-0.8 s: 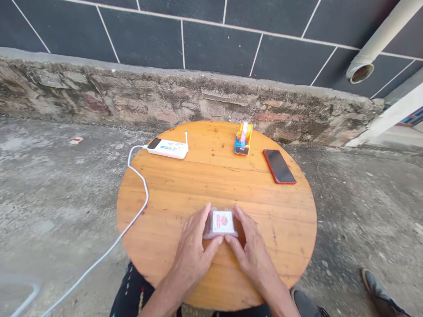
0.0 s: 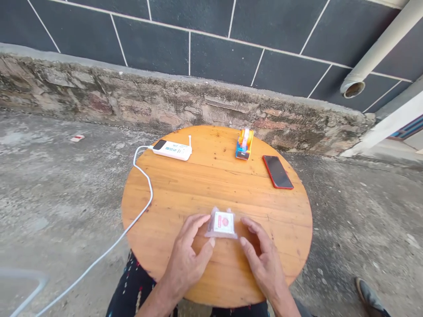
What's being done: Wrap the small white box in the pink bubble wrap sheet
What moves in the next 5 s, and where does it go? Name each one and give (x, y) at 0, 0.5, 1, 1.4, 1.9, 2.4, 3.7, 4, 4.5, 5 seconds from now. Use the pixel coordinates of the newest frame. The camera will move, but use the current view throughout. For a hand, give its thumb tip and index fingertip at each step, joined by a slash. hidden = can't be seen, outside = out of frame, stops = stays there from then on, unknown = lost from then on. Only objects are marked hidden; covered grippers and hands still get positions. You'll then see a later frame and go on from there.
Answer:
small white box: (223, 224) (223, 224) (221, 222) (221, 222) (221, 221) (220, 222) (220, 224) (220, 230) (224, 240) (225, 243)
left hand: (208, 238)/(210, 218) (207, 235)/(212, 226) (206, 237)/(216, 223) (206, 237)/(217, 223) (207, 239)/(220, 228) (207, 239)/(220, 229) (208, 237)/(220, 234) (210, 241)/(215, 237) (212, 249)/(221, 223) (206, 253)/(222, 240)
right hand: (243, 239)/(244, 221) (245, 228)/(240, 227) (229, 220)/(224, 216) (231, 213)/(225, 216) (229, 216)/(223, 218) (230, 217)/(225, 216) (231, 205)/(228, 211) (234, 203)/(232, 210) (239, 185)/(238, 192) (235, 168)/(234, 172)

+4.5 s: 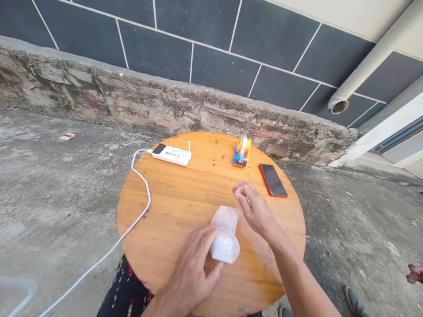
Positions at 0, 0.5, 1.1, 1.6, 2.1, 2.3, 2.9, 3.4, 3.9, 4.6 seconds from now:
small white box: (226, 247) (227, 251) (240, 235) (240, 235) (240, 235) (240, 235) (240, 235) (240, 235) (240, 235) (284, 226)
pink bubble wrap sheet: (225, 234) (225, 230) (226, 227) (228, 228) (234, 216) (234, 216) (232, 218) (230, 217) (228, 235) (228, 232)
left hand: (212, 257)/(221, 231) (206, 261)/(222, 247) (207, 232)/(210, 223) (221, 197)/(218, 206) (217, 189)/(214, 199) (216, 190)/(213, 197) (211, 205)/(210, 210) (198, 209)/(197, 199) (201, 224)/(199, 236) (199, 230)/(199, 234)
right hand: (239, 193)/(238, 200) (235, 175)/(234, 179) (242, 183)/(243, 187) (239, 204)/(238, 210) (252, 202)/(257, 214) (251, 202)/(253, 213) (253, 205)/(251, 213) (266, 210)/(257, 212) (270, 308)/(261, 292) (280, 233)/(281, 214)

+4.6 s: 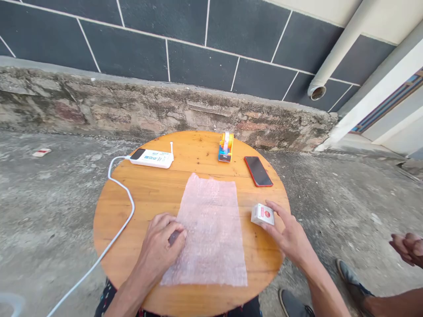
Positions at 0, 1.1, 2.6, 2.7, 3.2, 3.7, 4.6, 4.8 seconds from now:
left hand: (183, 231)/(183, 235) (184, 256)/(190, 242) (195, 217)/(200, 202) (195, 217)/(200, 201) (195, 216)/(198, 201) (195, 215)/(198, 200) (188, 261)/(195, 236) (164, 267)/(171, 242)
right hand: (263, 221)/(264, 203) (239, 265)/(237, 243) (218, 204)/(218, 191) (214, 208)/(213, 194) (226, 202)/(224, 191) (235, 248)/(231, 228) (217, 264)/(210, 244) (218, 264)/(210, 245)

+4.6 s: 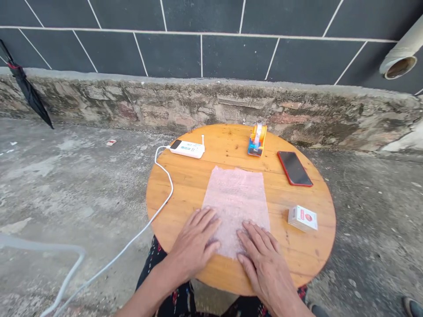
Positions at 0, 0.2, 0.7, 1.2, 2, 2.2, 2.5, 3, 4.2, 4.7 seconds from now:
small white box: (303, 218) (303, 218) (303, 218) (303, 218) (302, 221) (271, 216) (235, 209) stops
left hand: (216, 242)/(223, 222) (196, 241)/(202, 223) (221, 221)/(231, 200) (220, 224)/(233, 215) (215, 228)/(226, 221) (209, 234)/(220, 229) (210, 234)/(219, 229) (210, 233)/(219, 229) (211, 255)/(221, 249) (225, 252)/(234, 245)
right hand: (243, 252)/(237, 233) (244, 253)/(237, 233) (251, 263)/(242, 244) (240, 209)/(228, 198) (301, 224)/(300, 207) (273, 223)/(270, 203) (239, 216)/(230, 199) (236, 216)/(230, 199) (246, 266)/(241, 257) (256, 258)/(251, 264)

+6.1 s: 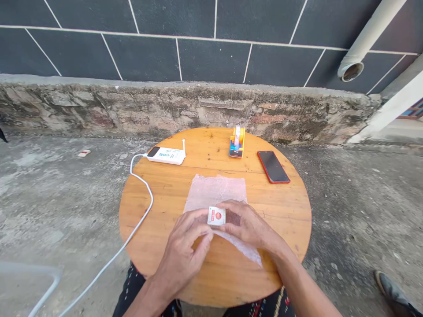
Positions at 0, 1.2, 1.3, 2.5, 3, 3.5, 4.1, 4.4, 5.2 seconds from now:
small white box: (217, 217) (218, 225) (217, 225) (213, 223) (212, 224) (212, 223) (211, 223) (211, 223) (218, 227)
pink bubble wrap sheet: (219, 211) (219, 211) (217, 210) (218, 208) (218, 208) (218, 206) (220, 205) (222, 204) (227, 205)
left hand: (206, 231)/(213, 236) (211, 219)/(214, 223) (212, 218)/(215, 222) (192, 226)/(190, 235) (197, 219)/(192, 222) (198, 220)/(196, 222) (200, 218)/(199, 219) (207, 219)/(204, 224) (210, 227)/(214, 224)
right hand: (223, 223)/(214, 209) (247, 230)/(240, 219) (243, 236)/(232, 228) (219, 227)/(211, 225) (218, 229)/(211, 226) (219, 228)/(211, 227) (215, 228)/(210, 226) (216, 228)/(210, 226) (221, 231)/(215, 222)

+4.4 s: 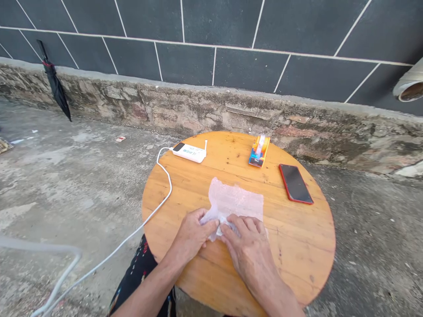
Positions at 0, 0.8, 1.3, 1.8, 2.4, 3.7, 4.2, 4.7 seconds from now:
small white box: (223, 225) (228, 230) (229, 231) stops
pink bubble wrap sheet: (235, 210) (240, 212) (239, 212) (238, 210) (242, 218) (236, 212) (236, 209) (234, 207)
left hand: (219, 220)/(215, 225) (222, 229)/(225, 227) (218, 238)/(233, 240) (222, 236)/(236, 238) (219, 238)/(234, 242) (221, 238)/(230, 248) stops
right hand: (227, 232)/(221, 227) (232, 235)/(227, 225) (236, 235)/(233, 214) (235, 241)/(230, 214) (261, 252)/(262, 242) (242, 222)/(243, 231) (236, 226)/(234, 229) (238, 229)/(230, 222)

